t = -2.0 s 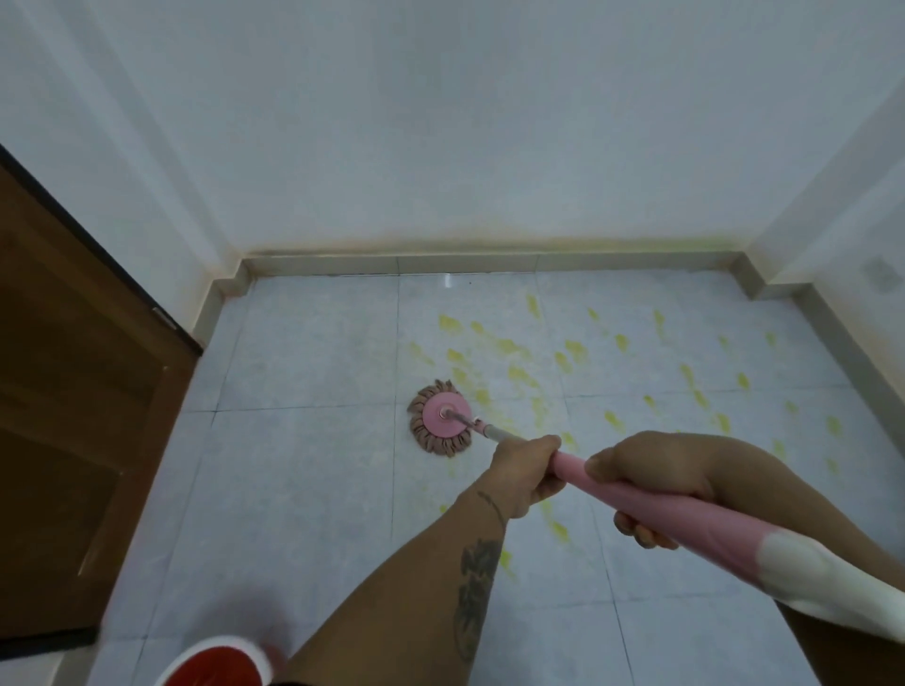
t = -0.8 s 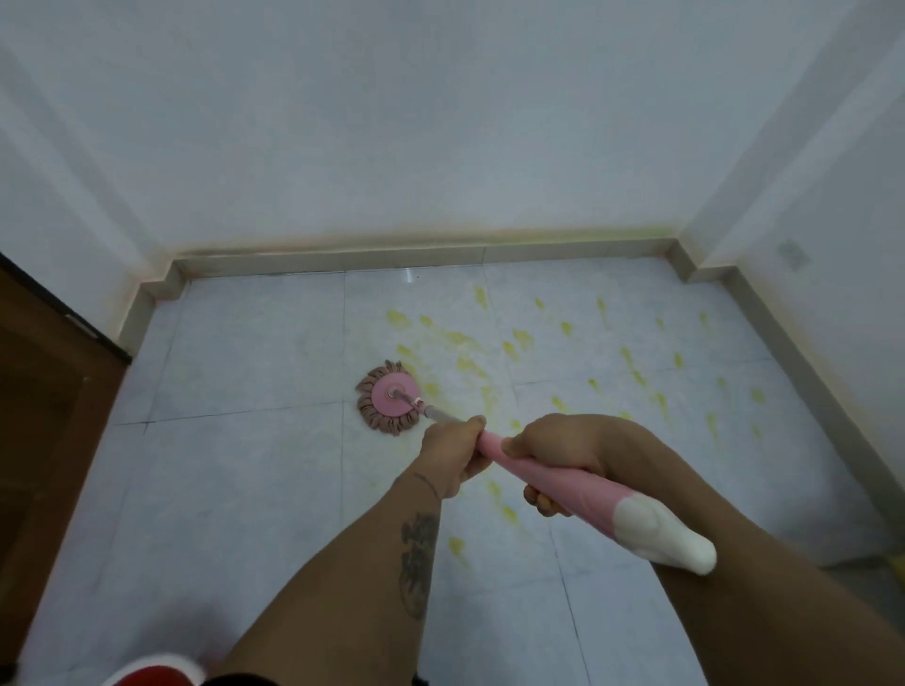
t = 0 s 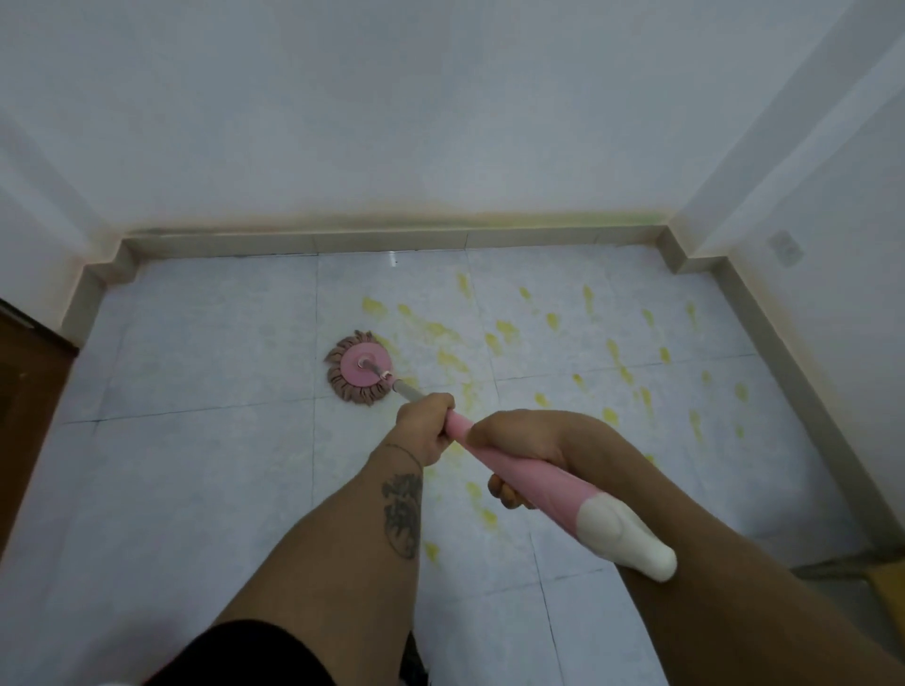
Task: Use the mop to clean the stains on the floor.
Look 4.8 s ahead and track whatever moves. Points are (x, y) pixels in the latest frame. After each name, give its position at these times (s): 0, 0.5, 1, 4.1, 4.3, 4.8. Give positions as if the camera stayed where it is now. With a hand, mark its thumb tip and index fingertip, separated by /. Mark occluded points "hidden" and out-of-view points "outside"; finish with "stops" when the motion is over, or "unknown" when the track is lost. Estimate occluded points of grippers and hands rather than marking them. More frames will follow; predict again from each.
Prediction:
pink spin mop: (409, 392) (441, 415) (619, 600) outside outside outside
left hand: (454, 407)/(446, 408) (493, 423)/(486, 423) (657, 567)/(642, 561) outside/(826, 681) outside (636, 585)/(617, 579)
right hand: (470, 435)/(481, 441) (553, 498)/(556, 495) outside outside outside outside

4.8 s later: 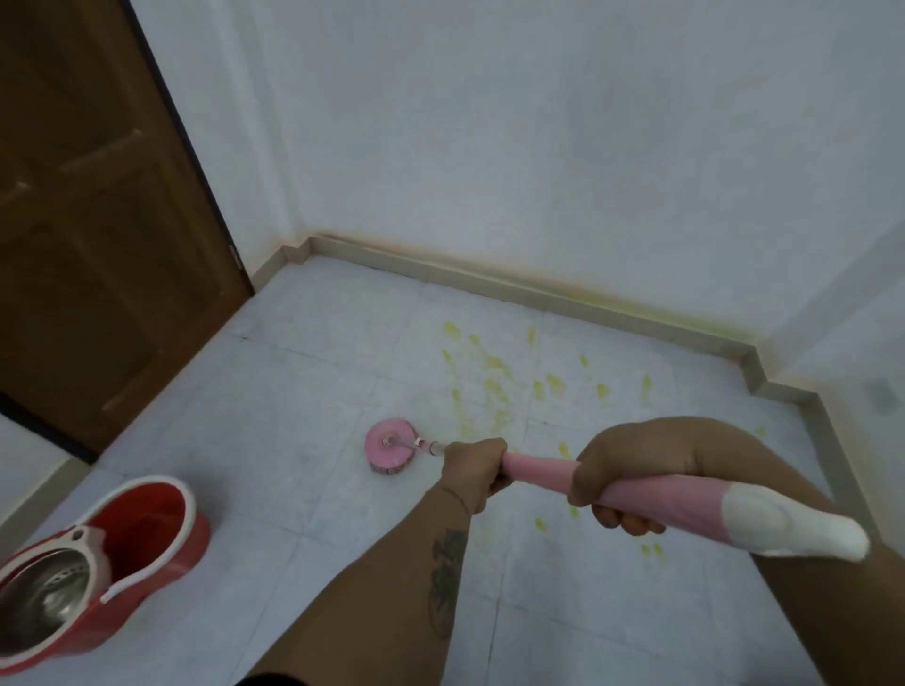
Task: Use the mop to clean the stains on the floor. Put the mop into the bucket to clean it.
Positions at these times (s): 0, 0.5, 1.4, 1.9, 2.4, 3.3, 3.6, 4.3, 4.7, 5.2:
pink spin mop: (440, 448) (335, 393) (144, 498) (40, 521) (93, 418) outside outside outside outside outside
left hand: (503, 451)/(498, 455) (403, 380)/(390, 387) (238, 437)/(237, 437) (140, 470)/(139, 465) (126, 438)/(131, 429) outside outside outside outside outside
right hand: (571, 499)/(587, 509) (492, 407)/(491, 422) (300, 435)/(319, 434) (143, 460)/(183, 455) (95, 362)/(136, 362) outside outside outside outside outside

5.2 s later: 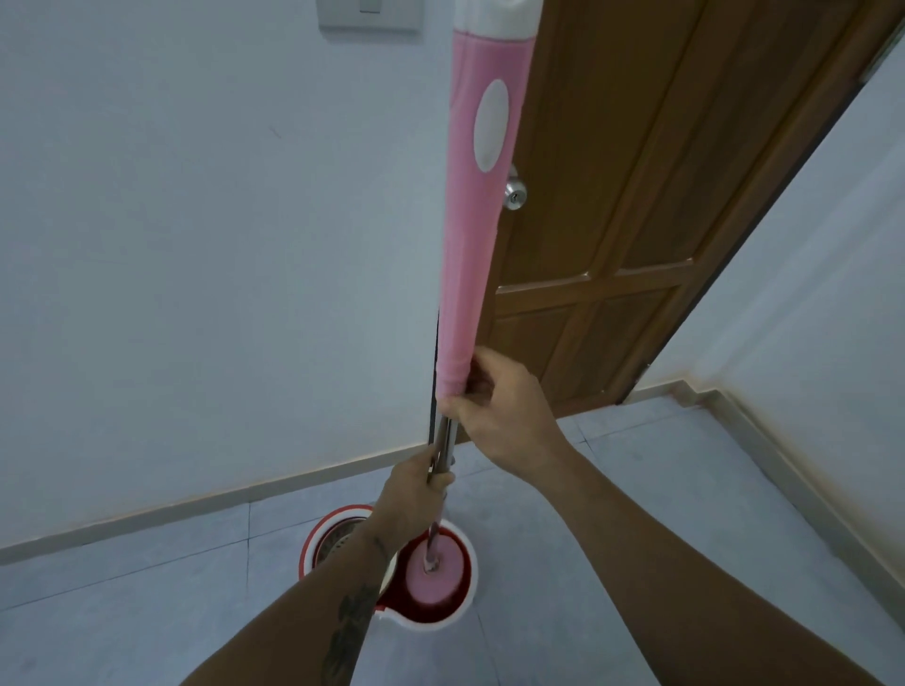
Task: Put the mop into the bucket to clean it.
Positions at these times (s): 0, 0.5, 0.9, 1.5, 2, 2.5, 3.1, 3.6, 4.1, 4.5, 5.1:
pink spin mop: (444, 443) (435, 418) (408, 393) (357, 410) (343, 471) (342, 456) (328, 432) (334, 429) (336, 409) (317, 410) (328, 426)
left hand: (446, 471)/(454, 463) (438, 446)/(442, 425) (416, 461)/(412, 442) (364, 465)/(363, 458) (354, 501)/(354, 488) (348, 476)/(354, 472) (337, 461)/(336, 459) (341, 464)/(328, 454) (351, 491)/(355, 491) (347, 499)/(353, 497) (344, 499)/(349, 482)
right hand: (435, 401)/(443, 370) (423, 368)/(423, 358) (384, 325)/(382, 314) (345, 345)/(338, 326) (336, 444)/(324, 430) (338, 426)/(327, 410) (370, 433)/(364, 414) (365, 550)/(357, 541) (362, 577)/(356, 545) (364, 576)/(361, 548) (383, 506)/(374, 496)

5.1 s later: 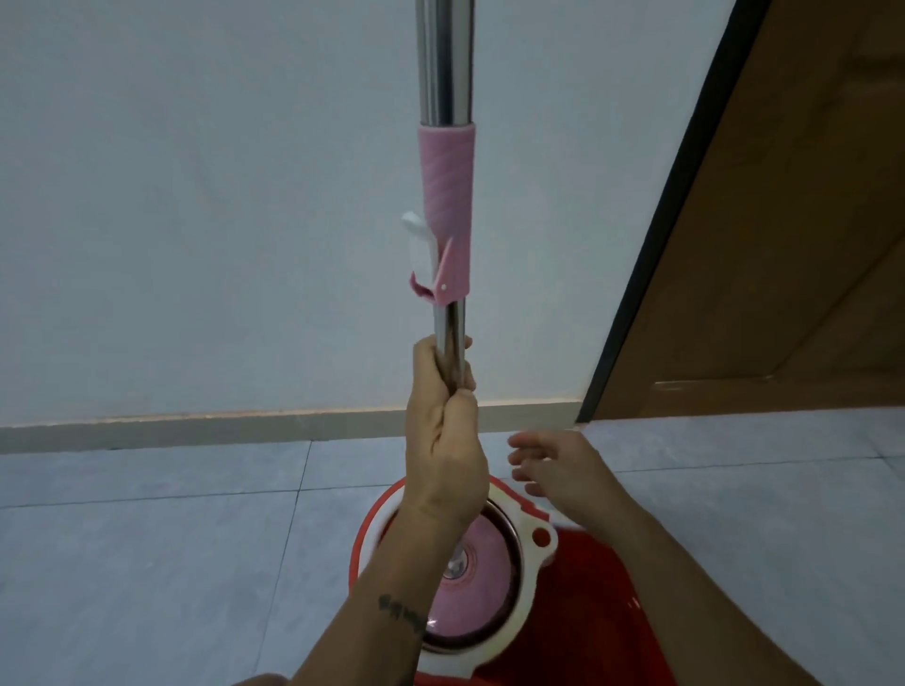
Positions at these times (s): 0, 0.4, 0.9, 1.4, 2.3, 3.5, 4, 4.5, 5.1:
pink spin mop: (447, 177) (477, 193) outside outside hidden hidden hidden outside hidden
left hand: (460, 398)/(478, 355) (470, 378)/(482, 334) outside outside outside outside outside (427, 237)/(462, 241) outside
right hand: (528, 463)/(509, 442) (462, 224)/(455, 204) (431, 216)/(442, 214) outside unknown

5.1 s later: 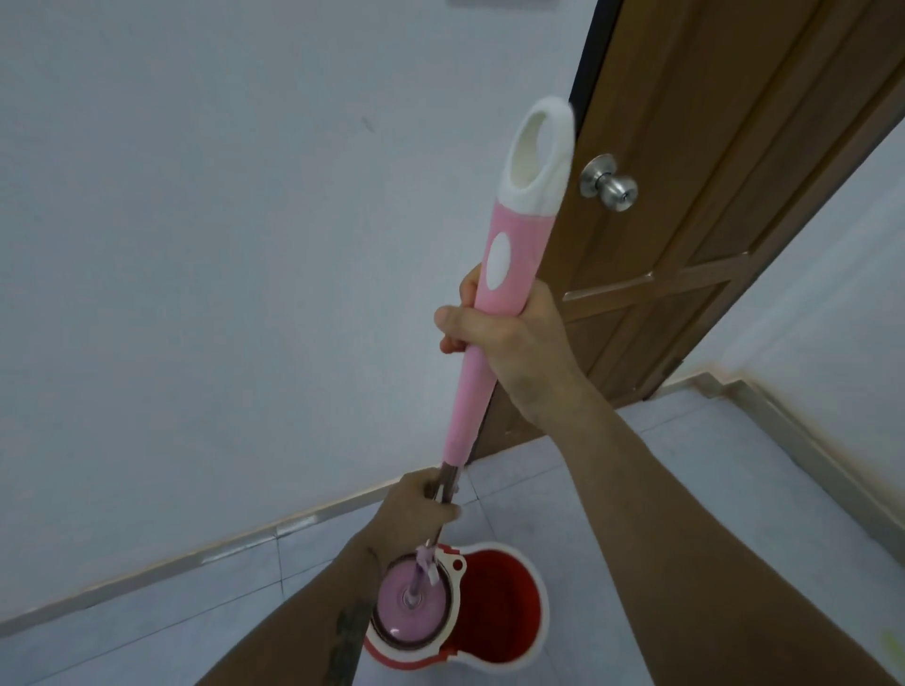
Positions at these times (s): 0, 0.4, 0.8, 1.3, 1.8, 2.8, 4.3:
pink spin mop: (447, 482) (450, 468) (451, 458) (440, 525) (449, 522) (450, 536) (476, 490)
left hand: (457, 510)/(458, 496) (476, 480)/(462, 493) (464, 488)/(472, 496) (441, 558)/(444, 536) (455, 543)/(455, 526) (447, 547)/(458, 531) (492, 486)/(482, 505)
right hand: (441, 317)/(464, 311) (435, 277)/(466, 270) (450, 257)/(483, 269) (441, 422)/(454, 418) (445, 404)/(465, 398) (446, 413)/(466, 411) (551, 328)/(534, 260)

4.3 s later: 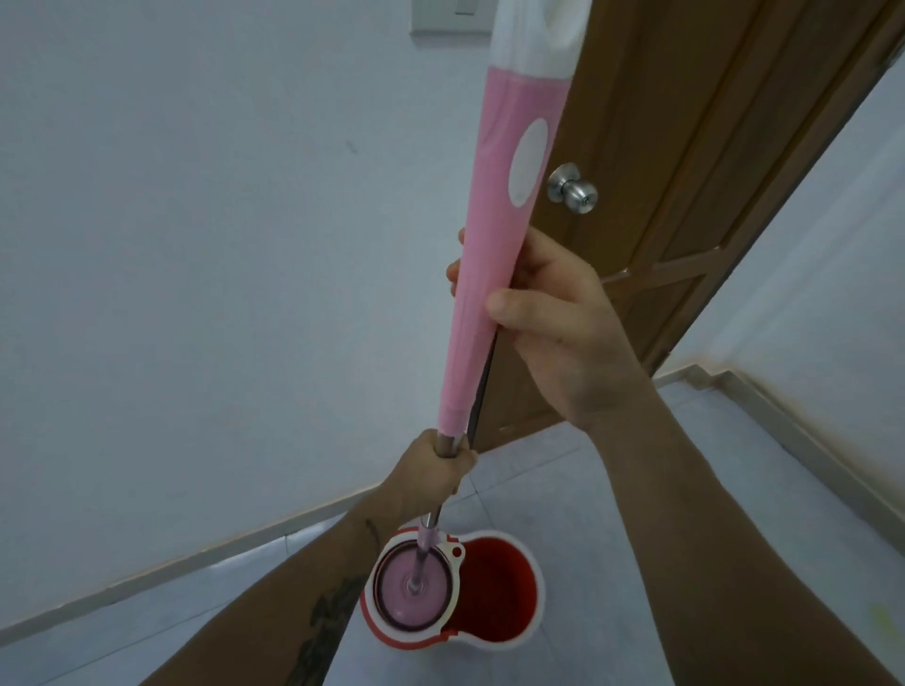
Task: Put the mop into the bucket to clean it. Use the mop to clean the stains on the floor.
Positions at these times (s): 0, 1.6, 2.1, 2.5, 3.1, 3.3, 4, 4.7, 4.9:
pink spin mop: (447, 446) (449, 441) (484, 468) (511, 510) outside outside outside outside outside
left hand: (471, 455)/(462, 471) (476, 454)/(468, 466) (502, 471)/(497, 487) (536, 521)/(516, 531) (655, 659)/(673, 667) outside outside outside outside
right hand: (483, 301)/(468, 252) (476, 527)/(484, 506) (484, 373)/(500, 352) (534, 425)/(558, 402) outside unknown

